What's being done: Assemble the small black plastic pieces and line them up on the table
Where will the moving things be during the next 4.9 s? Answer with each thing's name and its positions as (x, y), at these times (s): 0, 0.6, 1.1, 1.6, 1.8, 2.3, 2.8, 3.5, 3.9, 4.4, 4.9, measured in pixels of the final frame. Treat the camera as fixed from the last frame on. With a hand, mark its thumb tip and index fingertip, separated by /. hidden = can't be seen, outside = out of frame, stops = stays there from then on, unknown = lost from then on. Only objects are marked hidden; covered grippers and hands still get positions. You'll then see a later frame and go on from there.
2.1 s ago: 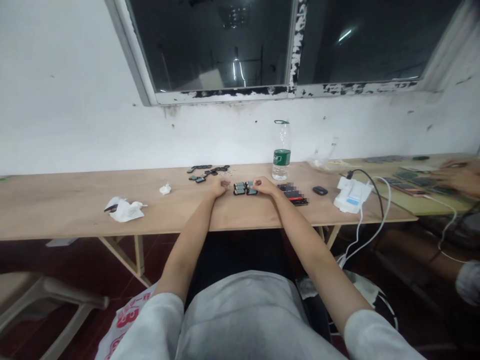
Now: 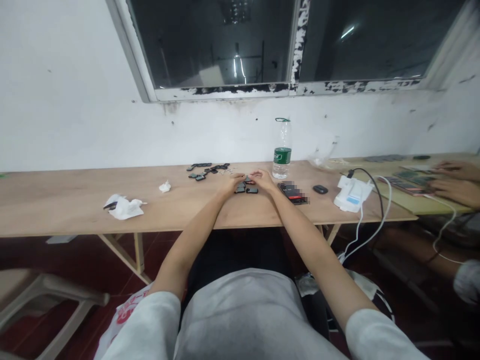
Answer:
left hand: (241, 182)/(247, 179) (240, 182)/(246, 181) (242, 181)/(246, 179) (242, 181)/(244, 181) (242, 180)/(244, 181) (236, 175)/(238, 179) (223, 182)/(225, 180) (230, 187)/(228, 187) stops
right hand: (244, 176)/(251, 175) (244, 176)/(250, 176) (244, 176)/(250, 175) (243, 178)/(250, 177) (243, 178)/(250, 177) (243, 181)/(249, 178) (257, 185)/(254, 184) (242, 192)/(239, 191) (241, 195)/(239, 191) (241, 195)/(238, 189) (238, 190)/(241, 190)

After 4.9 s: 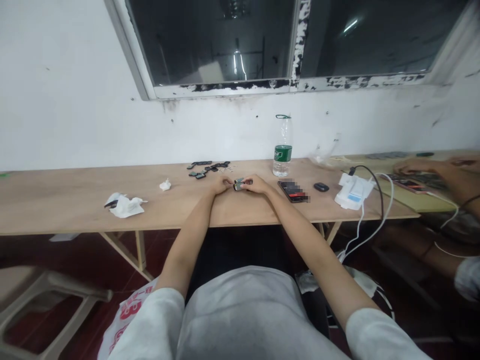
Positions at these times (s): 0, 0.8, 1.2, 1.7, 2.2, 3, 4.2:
left hand: (233, 186)/(232, 186) (241, 178)/(245, 178) (238, 177)/(244, 176) (240, 175)/(244, 175) (232, 168)/(234, 174) (226, 185)/(226, 185) (241, 179)/(241, 175)
right hand: (238, 188)/(241, 188) (242, 177)/(246, 179) (244, 173)/(248, 177) (243, 174)/(248, 177) (240, 182)/(243, 181) (244, 184)/(239, 184) (248, 175)/(247, 171)

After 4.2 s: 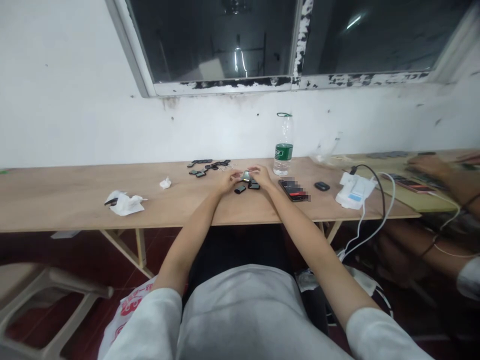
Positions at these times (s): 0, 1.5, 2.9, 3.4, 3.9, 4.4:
right hand: (248, 173)/(248, 170) (242, 171)/(248, 170) (243, 180)/(243, 181) (253, 180)/(251, 180) (259, 176)/(258, 172) (243, 175)/(246, 173)

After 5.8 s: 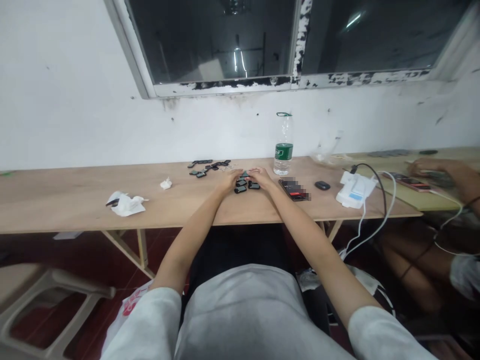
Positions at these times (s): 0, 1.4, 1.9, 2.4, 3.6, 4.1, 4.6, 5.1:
small black plastic piece: (245, 174) (254, 178) hidden hidden hidden hidden hidden hidden
left hand: (239, 176)/(244, 174) (230, 185)/(227, 183) (225, 178)/(227, 180) unknown
right hand: (243, 173)/(250, 170) (258, 178)/(256, 177) (240, 178)/(240, 176) unknown

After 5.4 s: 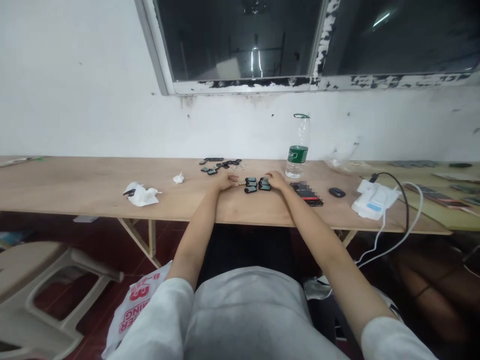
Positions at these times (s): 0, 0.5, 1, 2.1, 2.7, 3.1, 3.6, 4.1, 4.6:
small black plastic piece: (264, 180) (264, 180) (264, 179) (268, 177) (269, 172) (252, 174) stops
right hand: (264, 177)/(262, 175) (267, 180)/(265, 181) (270, 181)/(266, 182) (272, 178)/(272, 176) (271, 175)/(271, 172) (251, 174)/(256, 173) stops

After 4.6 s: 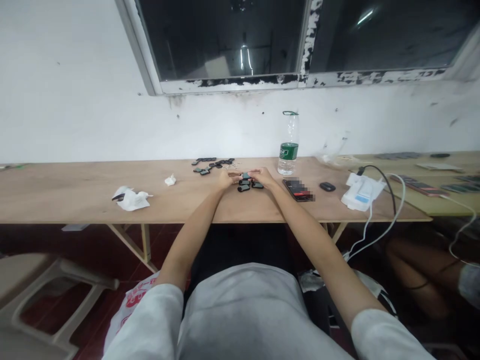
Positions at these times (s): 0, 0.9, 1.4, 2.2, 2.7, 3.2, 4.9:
small black plastic piece: (245, 175) (253, 176) (256, 176) (255, 176) (254, 174) (246, 175) (257, 176)
left hand: (244, 178)/(241, 175) (238, 177)/(239, 177) (235, 182)/(235, 181) (234, 184)/(233, 183) (232, 182)/(231, 183) (241, 176)/(243, 175) unknown

